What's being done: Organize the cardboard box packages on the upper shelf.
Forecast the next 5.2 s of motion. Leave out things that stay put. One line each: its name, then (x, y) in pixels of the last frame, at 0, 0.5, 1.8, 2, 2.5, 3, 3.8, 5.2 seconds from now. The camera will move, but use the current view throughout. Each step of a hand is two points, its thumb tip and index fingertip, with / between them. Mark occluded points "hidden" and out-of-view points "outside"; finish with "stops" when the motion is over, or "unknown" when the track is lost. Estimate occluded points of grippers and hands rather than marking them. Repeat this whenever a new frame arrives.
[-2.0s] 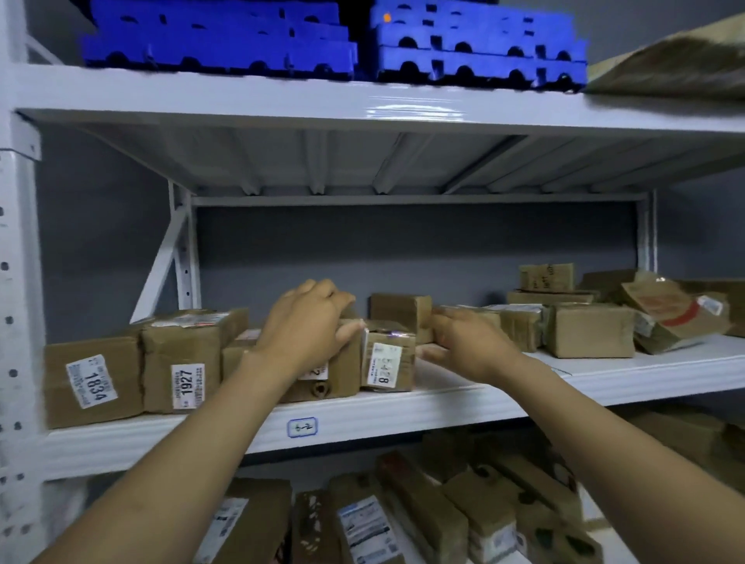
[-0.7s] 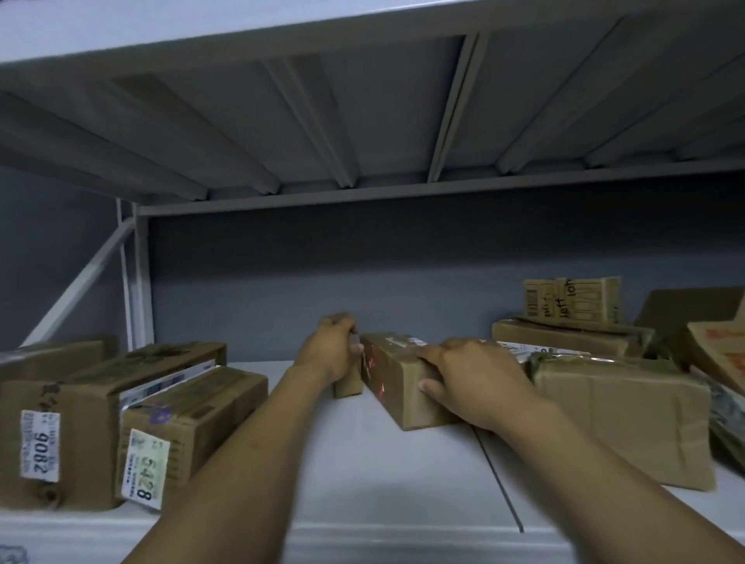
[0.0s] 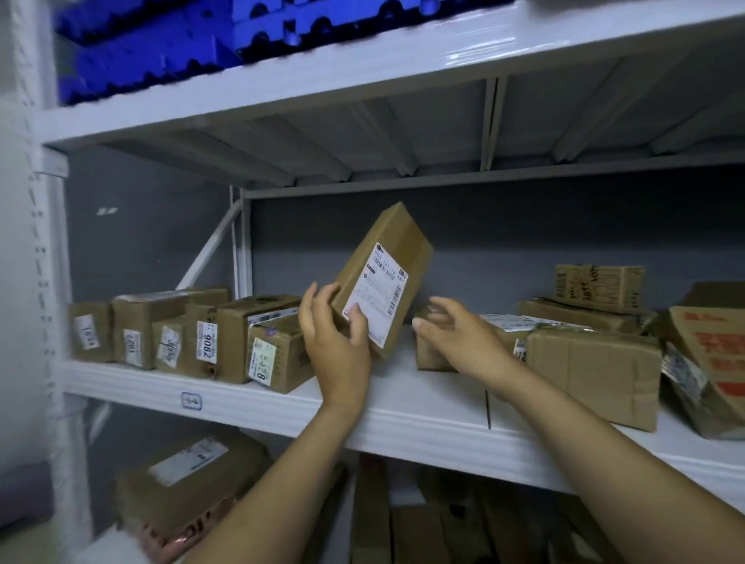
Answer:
narrow cardboard box labeled 6321: (382, 279) (424, 298) (314, 349) (317, 359) (311, 347) (293, 344) (310, 340) (310, 340)
long cardboard box labeled 30: (433, 344) (433, 344) (433, 344) (433, 344) (433, 344) (433, 344) (432, 334) (453, 314)
left hand: (351, 308)/(340, 288) (383, 333)/(333, 274) (328, 402)/(324, 344) (336, 416)/(332, 352) (286, 379)/(276, 301) (291, 367)/(283, 297) (430, 320)/(419, 293) (435, 384)/(371, 281)
right hand: (411, 317)/(428, 291) (445, 348)/(454, 301) (325, 340)/(343, 289) (331, 346)/(329, 306) (312, 373)/(325, 303) (294, 355)/(311, 300) (491, 343)/(500, 334) (436, 342)/(503, 262)

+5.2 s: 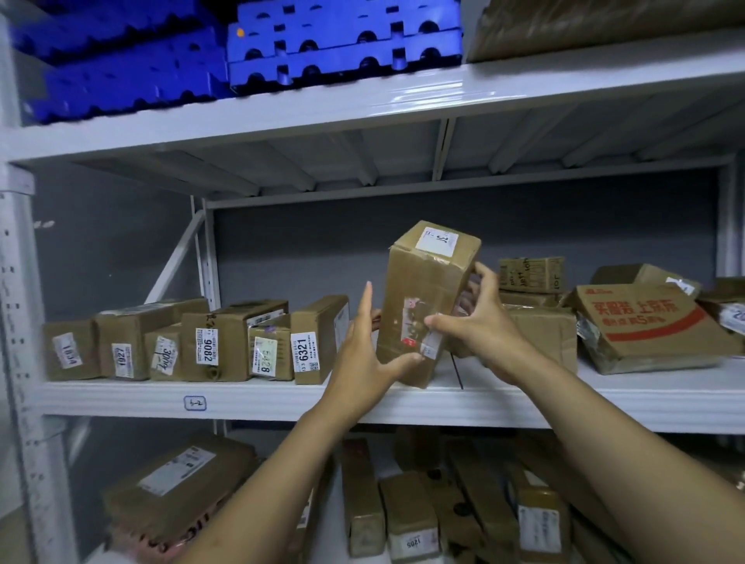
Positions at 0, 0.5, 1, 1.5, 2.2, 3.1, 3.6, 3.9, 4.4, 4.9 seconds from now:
long cardboard box labeled 30: (426, 302) (399, 306) (403, 330) (380, 349) (368, 342) (387, 337) (376, 346) (356, 350) (360, 346) (362, 347)
left hand: (422, 355)/(367, 279) (400, 335)/(371, 282) (384, 361)/(378, 307) (320, 343)/(304, 298) (343, 360)/(348, 311) (379, 349)/(361, 322) (321, 319)/(312, 287) (308, 335)/(308, 300) (304, 359)/(302, 293) (280, 355)/(282, 309)
right hand: (421, 323)/(464, 259) (397, 321)/(432, 257) (395, 352)/(411, 300) (375, 352)/(380, 317) (364, 356)/(378, 350) (396, 338)/(392, 305) (373, 350)/(377, 316) (354, 348)/(355, 318) (347, 351)/(354, 318) (342, 356)/(356, 319)

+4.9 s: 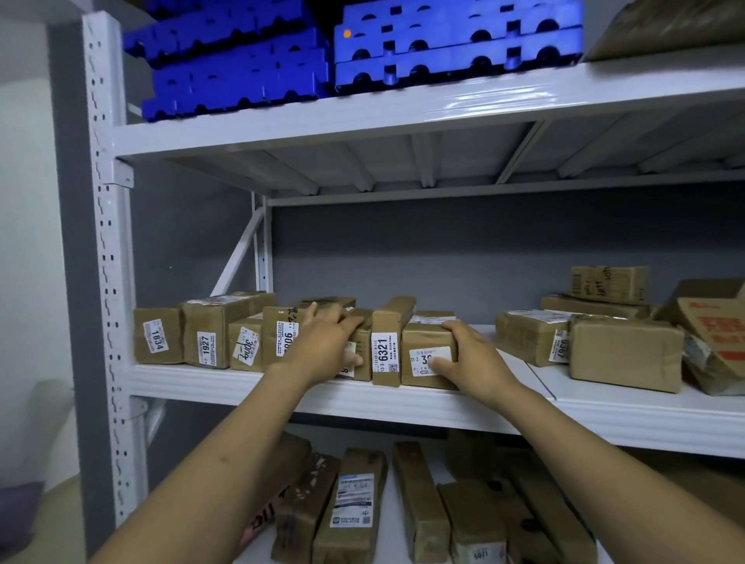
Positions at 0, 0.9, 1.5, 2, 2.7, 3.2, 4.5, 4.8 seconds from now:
cardboard box labeled 3617: (625, 352) (625, 352) (625, 352) (625, 352) (631, 342) (632, 326) (495, 352) (492, 350)
left hand: (364, 353)/(364, 307) (353, 334)/(343, 316) (385, 351)/(348, 309) (511, 319)/(499, 292) (618, 309)/(565, 298) (627, 365)/(589, 303) (449, 359)/(429, 314) (449, 359)/(431, 314)
right hand: (428, 357)/(439, 321) (425, 357)/(435, 320) (434, 372)/(437, 321) (582, 346)/(579, 340) (691, 362)/(671, 329) (664, 329)/(680, 294) (501, 353)/(498, 316) (500, 351)/(503, 323)

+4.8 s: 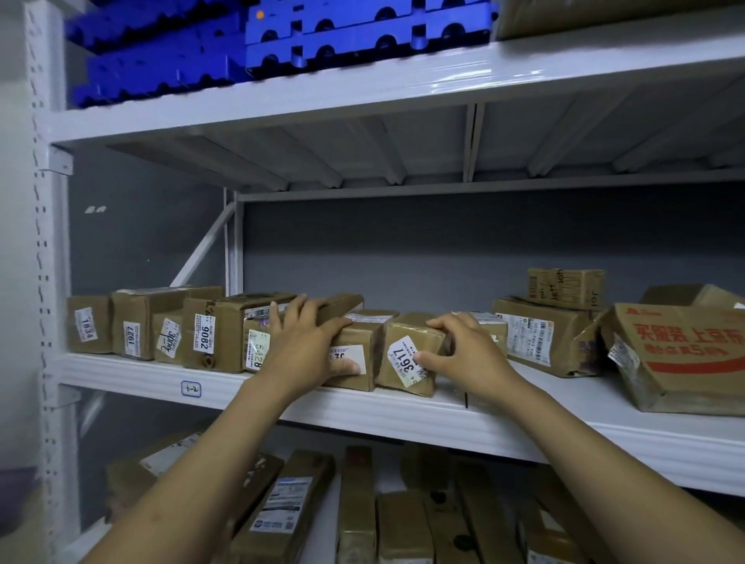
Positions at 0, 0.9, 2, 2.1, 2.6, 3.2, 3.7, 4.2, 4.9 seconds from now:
cardboard box labeled 3617: (411, 352) (426, 350) (408, 358) (408, 358) (408, 358) (408, 358) (424, 362) (390, 355) (390, 355)
cardboard box labeled 9367: (487, 330) (487, 330) (485, 340) (483, 340) (492, 321) (512, 374) (495, 369) (481, 367) (519, 372)
left hand: (361, 359)/(351, 312) (409, 360)/(406, 308) (524, 323)/(500, 295) (525, 329)/(492, 303) (536, 333)/(503, 303) (521, 397)/(504, 332) (446, 384)/(436, 323) (477, 371)/(471, 311) (619, 343)/(562, 320)
right hand: (413, 353)/(424, 323) (440, 353)/(437, 330) (568, 340)/(558, 312) (569, 341)/(556, 315) (577, 339)/(559, 312) (546, 387)/(545, 342) (507, 379)/(512, 336) (492, 372)/(493, 334) (687, 380)/(661, 335)

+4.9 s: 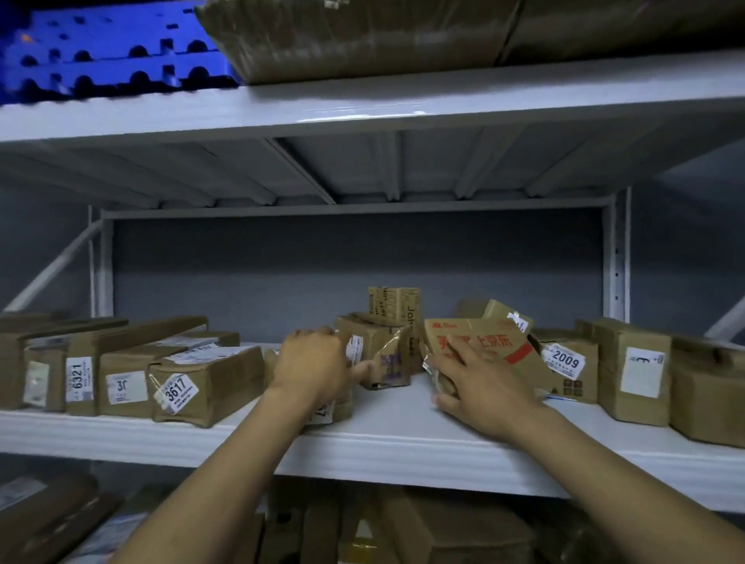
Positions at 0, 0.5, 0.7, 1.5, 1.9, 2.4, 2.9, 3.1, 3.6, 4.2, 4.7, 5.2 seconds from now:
cardboard box labeled 9367: (317, 390) (289, 387) (275, 388) (262, 385) stops
taped cardboard box labeled 6023: (375, 349) (375, 349) (375, 349) (369, 349) (379, 350) (391, 318) (403, 346) (406, 345) (384, 342) (358, 381) (329, 381) (346, 376)
left hand: (377, 358)/(347, 338) (331, 379)/(318, 356) (304, 381)/(294, 351) (408, 342)/(383, 319) (400, 333)/(375, 323) (359, 332)/(348, 313) (384, 355)/(335, 284) (392, 368)/(340, 289) (378, 403)/(340, 330) (290, 392)/(281, 341) (271, 396)/(265, 344) (233, 385)/(219, 336)
right hand: (431, 389)/(425, 348) (356, 388)/(356, 351) (330, 395)/(327, 359) (437, 369)/(433, 332) (441, 366)/(441, 332) (414, 328)/(417, 321) (429, 371)/(435, 313) (425, 357)/(431, 319) (397, 332)/(396, 294) (345, 363)/(358, 327) (304, 351)/(335, 332) (310, 341)/(340, 334)

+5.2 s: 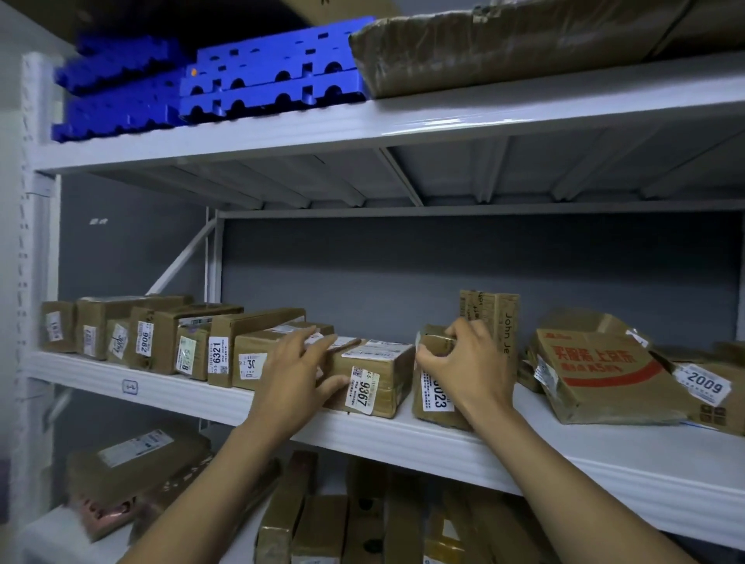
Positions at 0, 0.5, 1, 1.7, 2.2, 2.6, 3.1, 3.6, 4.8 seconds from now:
long cardboard box labeled 30: (267, 352) (283, 344) (264, 336) (249, 351) (249, 351) (292, 354) (290, 364) (303, 359) (303, 359)
cardboard box labeled 3617: (326, 358) (326, 358) (326, 358) (326, 358) (326, 358) (326, 358) (326, 358) (327, 371) (357, 376)
cardboard box labeled 9367: (372, 376) (372, 376) (372, 376) (372, 376) (372, 376) (372, 376) (372, 376) (372, 376) (413, 385)
taped cardboard box labeled 6023: (446, 376) (405, 302) (289, 295) (250, 302) (254, 350) (259, 350) (253, 355) (251, 354) (264, 351)
left hand: (347, 374)/(334, 328) (302, 371)/(285, 337) (302, 365)/(303, 334) (241, 337)/(245, 308) (239, 363)/(254, 297) (264, 343)/(277, 308) (255, 333)/(274, 312) (256, 325)/(271, 319) (367, 381)/(375, 346)
right hand: (419, 339)/(445, 335) (387, 303)/(416, 285) (303, 269)/(319, 270) (265, 269)/(282, 280) (242, 332)/(263, 323) (298, 361)/(313, 333) (298, 353)/(305, 339) (342, 372)/(357, 352) (422, 386)/(422, 364)

